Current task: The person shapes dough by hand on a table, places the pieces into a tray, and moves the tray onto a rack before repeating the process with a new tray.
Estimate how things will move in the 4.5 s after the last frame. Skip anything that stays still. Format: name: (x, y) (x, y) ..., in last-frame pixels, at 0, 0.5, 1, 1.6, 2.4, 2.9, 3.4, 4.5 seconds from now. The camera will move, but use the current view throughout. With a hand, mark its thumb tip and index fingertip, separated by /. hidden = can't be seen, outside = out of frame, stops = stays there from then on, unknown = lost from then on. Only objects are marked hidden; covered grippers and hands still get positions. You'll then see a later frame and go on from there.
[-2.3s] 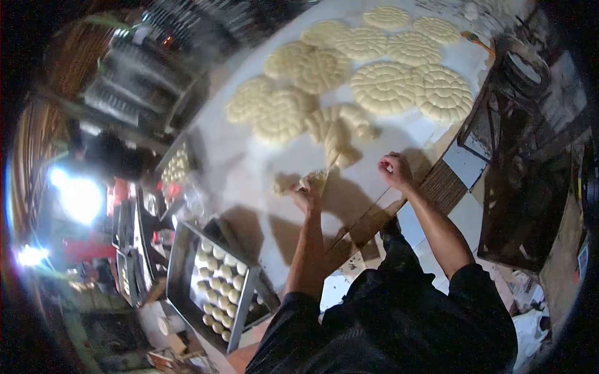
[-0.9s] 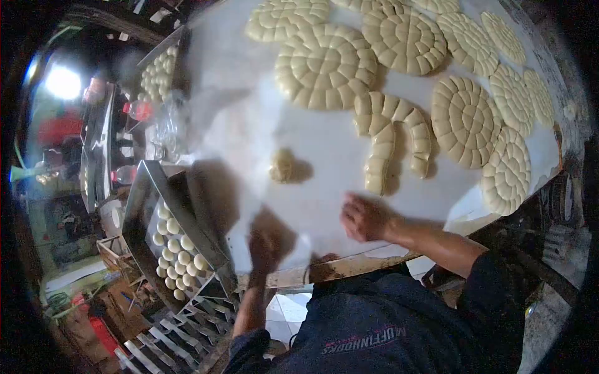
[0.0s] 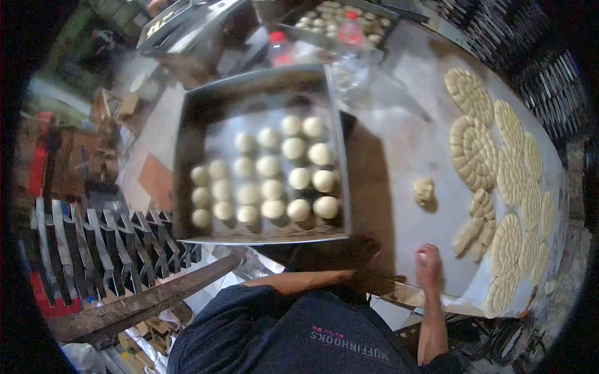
dough ball: (367, 249) (209, 150) (200, 154) stops
dough ball: (424, 254) (240, 150) (220, 146) stops
dough ball: hidden hidden hidden (464, 235) (380, 269) (356, 231) (360, 238) (349, 191)
dough ball: hidden hidden hidden hidden (393, 257) (441, 284) (436, 268) (442, 262)
left hand: (379, 250)/(384, 241) (214, 150)/(217, 143) (277, 257)/(278, 235) (474, 245)/(468, 234) (389, 276)/(385, 267) (379, 242)/(379, 231) (380, 240)/(380, 234) (336, 200)/(356, 177)
right hand: (421, 252)/(422, 250) (214, 157)/(216, 139) (409, 199)/(411, 199) (470, 276)/(472, 278) (395, 273)/(394, 262) (445, 275)/(449, 275) (436, 267)/(440, 262) (442, 253)/(439, 251)

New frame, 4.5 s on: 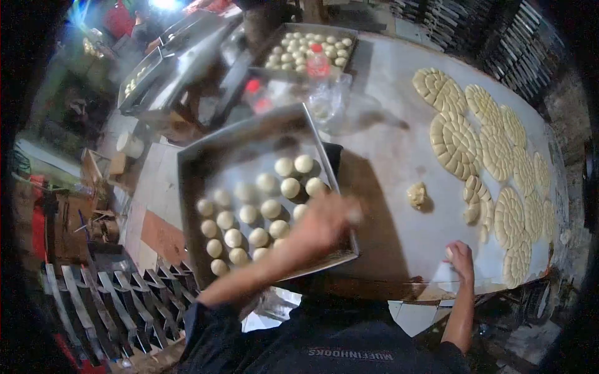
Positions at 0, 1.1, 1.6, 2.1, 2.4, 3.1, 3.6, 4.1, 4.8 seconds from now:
dough ball: (350, 215) hidden hidden (292, 129) stops
dough ball: (451, 252) hidden hidden (301, 145) stops
dough ball: hidden (457, 214) (445, 213) (391, 262) (380, 261) (402, 240) (399, 237) (395, 241) (269, 136)
dough ball: hidden hidden hidden hidden (410, 254) (437, 263) (438, 252) (437, 239) (291, 147)
left hand: (341, 226)/(354, 203) (469, 216)/(460, 211) (461, 215)/(451, 206) (402, 269)/(397, 260) (380, 268)/(369, 261) (410, 238)/(408, 228) (410, 234)/(411, 228) (406, 245)/(407, 235) (262, 137)/(260, 118)
right hand: (448, 245)/(445, 244) (476, 263)/(478, 264) (478, 259)/(480, 261) (402, 266)/(404, 258) (415, 260)/(419, 253) (435, 261)/(438, 257) (437, 249)/(439, 245) (436, 235)/(437, 232) (282, 151)/(283, 137)

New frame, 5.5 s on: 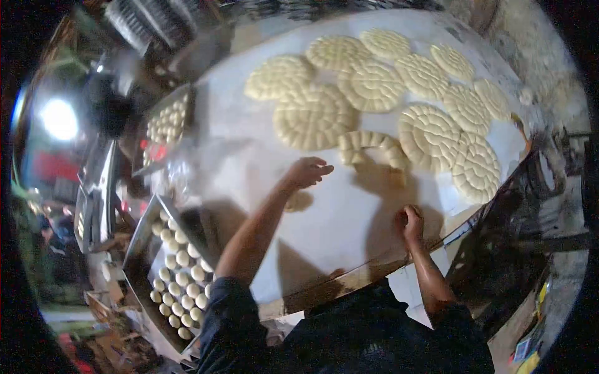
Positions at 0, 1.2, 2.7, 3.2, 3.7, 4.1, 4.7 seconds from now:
dough ball: hidden (287, 261) (259, 243) (250, 308) (155, 260) hidden hidden
dough ball: hidden (325, 254) (357, 190) (387, 220) (145, 260) hidden hidden
left hand: (331, 167)/(325, 164) (287, 256)/(280, 252) (268, 238)/(264, 233) (255, 314)/(250, 295) (162, 258)/(154, 249) (206, 220)/(197, 185) (353, 123)/(348, 122)
right hand: (402, 209)/(401, 207) (317, 249)/(330, 240) (347, 184)/(349, 182) (371, 217)/(370, 221) (155, 259)/(149, 252) (320, 213)/(322, 212) (401, 215)/(404, 214)

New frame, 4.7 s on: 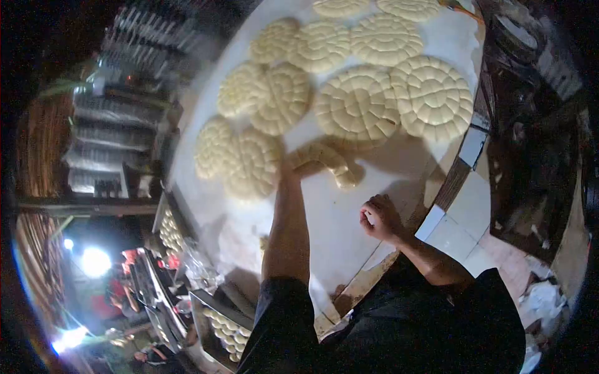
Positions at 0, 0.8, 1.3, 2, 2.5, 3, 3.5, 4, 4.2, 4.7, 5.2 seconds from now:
dough ball: hidden (304, 278) (285, 294) (288, 269) (277, 275) (212, 338) (210, 330) hidden hidden hidden hidden
dough ball: hidden (318, 265) (369, 217) (329, 234) (308, 221) (269, 267) (215, 314) hidden hidden hidden hidden
dough ball: hidden hidden hidden hidden hidden hidden hidden hidden hidden (298, 246) (298, 295)
segmented dough strip: (323, 155) (323, 155) (323, 155) (323, 155) (323, 155) (323, 155) (323, 155) (323, 155) (331, 160) stops
left hand: (283, 147)/(284, 146) (310, 279)/(306, 270) (292, 286)/(279, 284) (289, 264)/(287, 262) (281, 277)/(279, 272) (216, 338)/(204, 334) (213, 330)/(200, 328) (272, 220)/(255, 196) (315, 163)/(297, 144) (304, 242)/(298, 235) (303, 295)/(293, 290)
right hand: (364, 212)/(367, 211) (302, 285)/(310, 270) (347, 231)/(348, 224) (313, 240)/(312, 235) (293, 234)/(292, 231) (253, 274)/(258, 272) (204, 329)/(198, 326) (368, 204)/(372, 200) (372, 196)/(375, 197) (366, 200)/(372, 200) (304, 287)/(307, 272)

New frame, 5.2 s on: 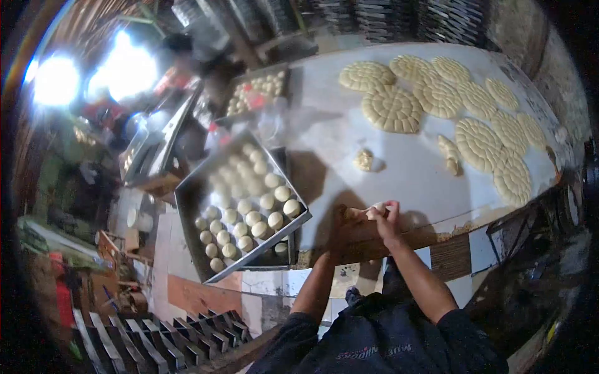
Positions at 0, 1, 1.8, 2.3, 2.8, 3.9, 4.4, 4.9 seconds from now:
dough ball: (350, 214) (343, 186) (370, 223) (196, 207) hidden hidden hidden (200, 206)
dough ball: (378, 209) (424, 175) (414, 190) (257, 165) hidden hidden hidden (208, 197)
dough ball: hidden hidden hidden hidden hidden (424, 177) (344, 235) (340, 239)
segmented dough strip: (450, 154) (450, 154) (450, 154) (450, 154) (450, 154) (448, 171) (441, 168) (441, 168)
left hand: (356, 217)/(351, 207) (353, 183)/(349, 176) (371, 225)/(369, 212) (200, 205)/(198, 197) (207, 205)/(201, 201) (428, 183)/(423, 175) (350, 232)/(341, 226) (351, 229)/(341, 218)
right hand: (376, 206)/(385, 199) (417, 171)/(419, 168) (405, 187)/(406, 183) (240, 168)/(238, 161) (273, 170)/(271, 164) (447, 184)/(445, 167) (369, 228)/(366, 218) (423, 199)/(423, 196)

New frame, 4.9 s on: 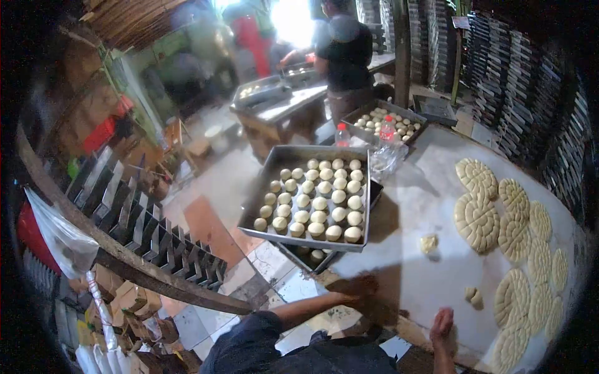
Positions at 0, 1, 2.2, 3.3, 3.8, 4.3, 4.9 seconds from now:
dough ball: (363, 286) (394, 285) (449, 287) (361, 302) (359, 275) (374, 268) (388, 245)
dough ball: (442, 323) (439, 272) (466, 302) (381, 306) (446, 315) (450, 300) (454, 268)
left hand: (377, 286)/(378, 271) (404, 279)/(405, 275) (460, 284)/(453, 288) (370, 297)/(369, 294) (365, 266)/(368, 260) (383, 268)/(387, 260) (393, 245)/(394, 241)
right hand: (442, 307)/(443, 305) (433, 265)/(434, 264) (464, 291)/(466, 292) (381, 289)/(383, 292) (433, 308)/(441, 304) (440, 294)/(441, 291) (450, 260)/(452, 260)

